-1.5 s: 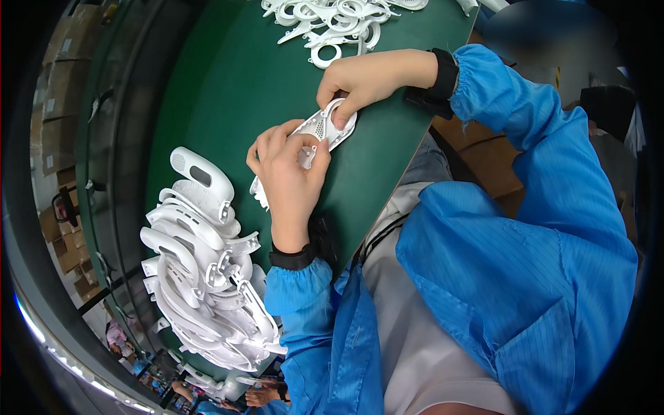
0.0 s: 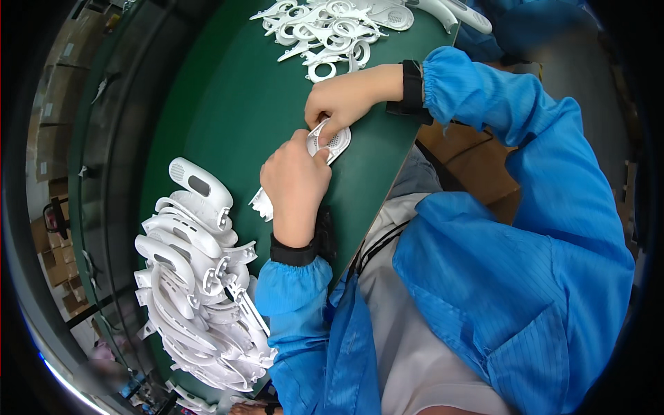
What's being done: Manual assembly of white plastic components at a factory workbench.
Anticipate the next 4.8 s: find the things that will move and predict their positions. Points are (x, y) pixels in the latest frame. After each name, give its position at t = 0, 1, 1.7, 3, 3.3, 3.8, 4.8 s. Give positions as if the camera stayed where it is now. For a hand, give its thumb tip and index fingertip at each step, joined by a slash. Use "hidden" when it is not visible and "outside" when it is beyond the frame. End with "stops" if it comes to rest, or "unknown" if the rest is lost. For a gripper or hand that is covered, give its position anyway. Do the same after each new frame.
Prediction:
white curved plastic shell: (309, 158) outside outside outside outside outside hidden
white curved plastic shell: hidden (137, 322) (137, 322) (153, 204) (149, 181) (239, 138) (316, 145)
white plastic ring insert: hidden hidden (318, 43) (159, 160) (164, 153) (332, 133) (357, 119)
left hand: (322, 153)/(304, 142) (326, 139)/(323, 133) (331, 145)/(331, 142) (337, 151)/(330, 147) (333, 148)/(327, 146) (248, 148)/(253, 132) (285, 151)/(288, 134)
right hand: (334, 142)/(326, 129) (201, 110)/(189, 101) (324, 59)/(310, 43) (166, 154)/(152, 154) (166, 154)/(163, 148) (334, 143)/(335, 121) (364, 129)/(355, 119)

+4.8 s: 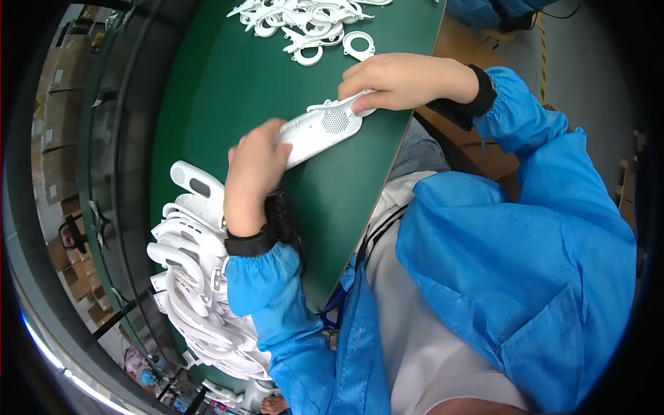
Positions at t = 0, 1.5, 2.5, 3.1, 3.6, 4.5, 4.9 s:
white curved plastic shell: (309, 134) (316, 134) (187, 9) stops
white plastic ring insert: (348, 103) (337, 122) hidden hidden hidden hidden hidden
white curved plastic shell: hidden hidden (142, 258) (142, 258) (142, 258) (134, 214) (150, 152)
white plastic ring insert: (359, 46) (359, 46) hidden (377, 48) (194, 103) (150, 186) (207, 102)
left hand: (279, 144)/(281, 125) (329, 138)/(309, 125) (289, 148)/(289, 163) (300, 143)/(302, 153) (296, 139)/(298, 151) (306, 141)/(302, 136) (232, 161)/(255, 136)
right hand: (355, 113)/(346, 103) (346, 128)/(337, 113) (216, 93)/(215, 77) (376, 53)/(380, 29) (194, 63)/(213, 62) (158, 205)/(156, 194) (218, 133)/(228, 119)

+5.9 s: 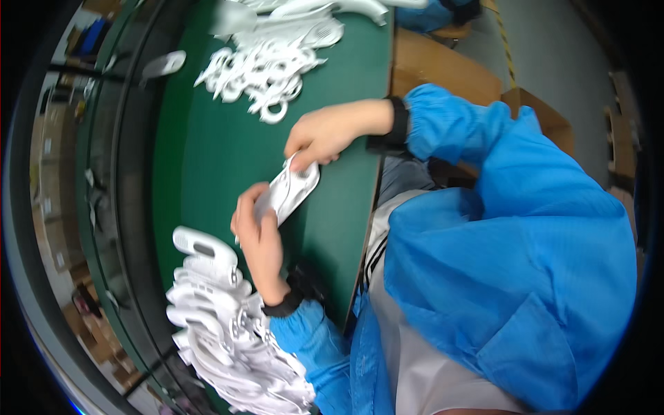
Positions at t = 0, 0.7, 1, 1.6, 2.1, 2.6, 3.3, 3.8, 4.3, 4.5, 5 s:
white curved plastic shell: (282, 197) (323, 176) (305, 207) (290, 208) (262, 230) (144, 205) (118, 207) stops
white curved plastic shell: hidden hidden hidden hidden hidden hidden (154, 324) (154, 324) (154, 324) (154, 324) (161, 290)
white plastic ring insert: hidden hidden hidden hidden hidden hidden hidden (250, 54) (240, 159) (241, 164) (242, 165)
left hand: (274, 204)/(271, 181) (289, 180)/(281, 177) (301, 190)/(291, 197) (303, 192)/(285, 185) (291, 188)/(272, 173) (288, 207)/(286, 205) (291, 203)/(290, 202) (291, 202)/(290, 203) (294, 199)/(292, 197) (295, 198)/(292, 197) (299, 198)/(286, 189)
right hand: (301, 163)/(319, 162) (303, 164)/(303, 159) (313, 178)/(311, 165) (317, 180)/(295, 165) (295, 172)/(304, 160) (191, 148)/(194, 151) (275, 62)/(264, 57) (261, 55)/(252, 57) (241, 171)/(236, 166) (245, 171)/(241, 167) (178, 230)/(174, 229)

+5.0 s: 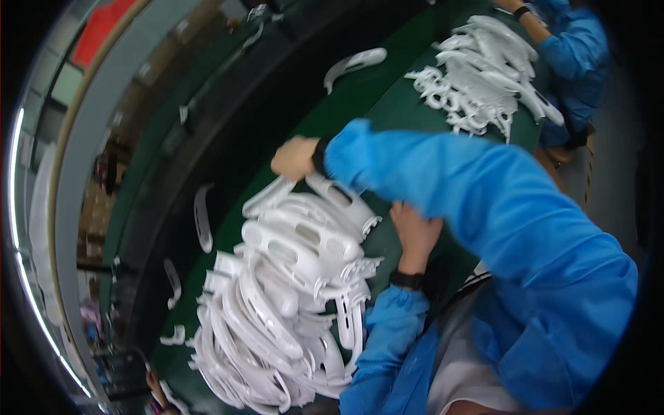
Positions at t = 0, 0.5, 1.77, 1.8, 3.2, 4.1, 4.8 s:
white curved plastic shell: (268, 195) (394, 116) (445, 200) (444, 200) (379, 119) (372, 62) (372, 62)
white plastic ring insert: (420, 148) (430, 147) (459, 198) (459, 199) (407, 125) hidden hidden
white curved shell with slot: (203, 218) (203, 218) (203, 218) (203, 218) (203, 218) (203, 218) (305, 110)
white plastic ring insert: hidden hidden hidden hidden hidden (422, 56) (298, 101)
left hand: (435, 206)/(429, 193) (411, 193)/(394, 180) (454, 210)/(448, 202) (454, 212)/(449, 204) (436, 193)/(433, 185) (449, 188)/(446, 187) (435, 184)/(431, 176)
right hand: (297, 169)/(290, 166) (415, 155)/(410, 155) (469, 199)/(465, 194) (469, 200)/(465, 195) (417, 128)/(411, 125) (418, 51)/(421, 50) (318, 112)/(319, 114)

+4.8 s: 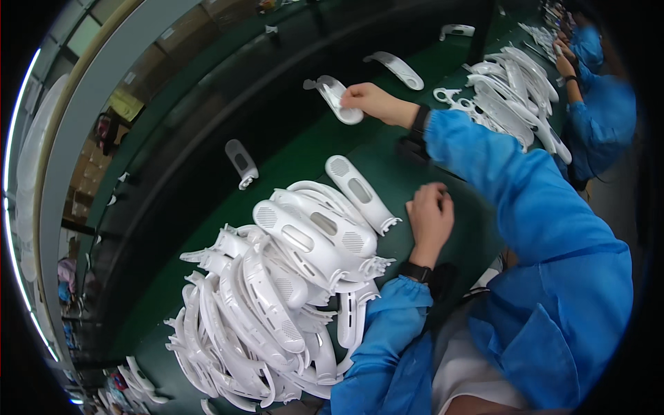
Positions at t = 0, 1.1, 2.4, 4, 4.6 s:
white curved shell with slot: (338, 100) (421, 203) (356, 206) stops
white plastic ring insert: (326, 90) (437, 211) (361, 130) (511, 186) (472, 218)
white curved plastic shell: (205, 254) (205, 254) (205, 254) (449, 235) (447, 224)
left hand: (445, 195)/(442, 187) (420, 193)/(422, 191) (462, 202)/(464, 199) (451, 217)/(451, 208) (464, 229)/(459, 225)
right hand: (343, 106)/(344, 108) (439, 215)/(433, 217) (361, 134)/(355, 129) (509, 199)/(505, 199) (474, 227)/(468, 220)

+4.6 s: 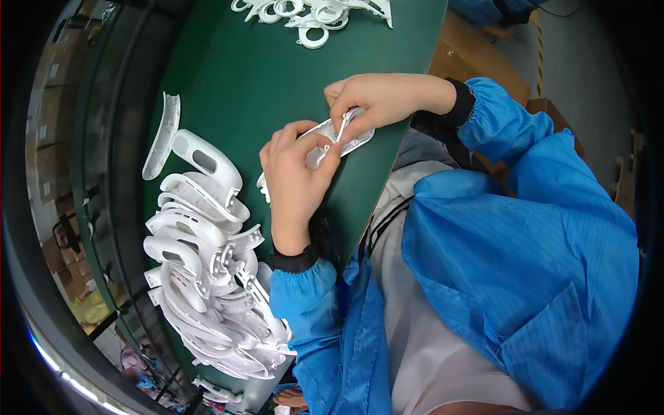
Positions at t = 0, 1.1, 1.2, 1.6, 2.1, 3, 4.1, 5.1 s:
white plastic ring insert: (341, 130) (346, 137) (341, 136) (330, 109) (193, 90) hidden hidden hidden
white curved plastic shell: (315, 148) (319, 160) (315, 154) (307, 125) (192, 90) (179, 27) stops
white curved plastic shell: (163, 136) (163, 136) (163, 136) (163, 136) (163, 136) (268, 95) (292, 145) (313, 108)
white plastic ring insert: hidden hidden hidden hidden hidden hidden outside (331, 103)
left hand: (333, 152)/(324, 148) (336, 154)/(320, 133) (333, 151)/(316, 133) (312, 130)/(293, 115) (341, 129)/(340, 130) (349, 111)/(336, 106) (295, 118)/(290, 119) (331, 121)/(320, 123)
right hand: (349, 140)/(341, 132) (358, 147)/(331, 129) (351, 143)/(330, 127) (327, 107)/(326, 100) (190, 86)/(196, 79) outside/(293, 4) outside (346, 99)/(329, 82)

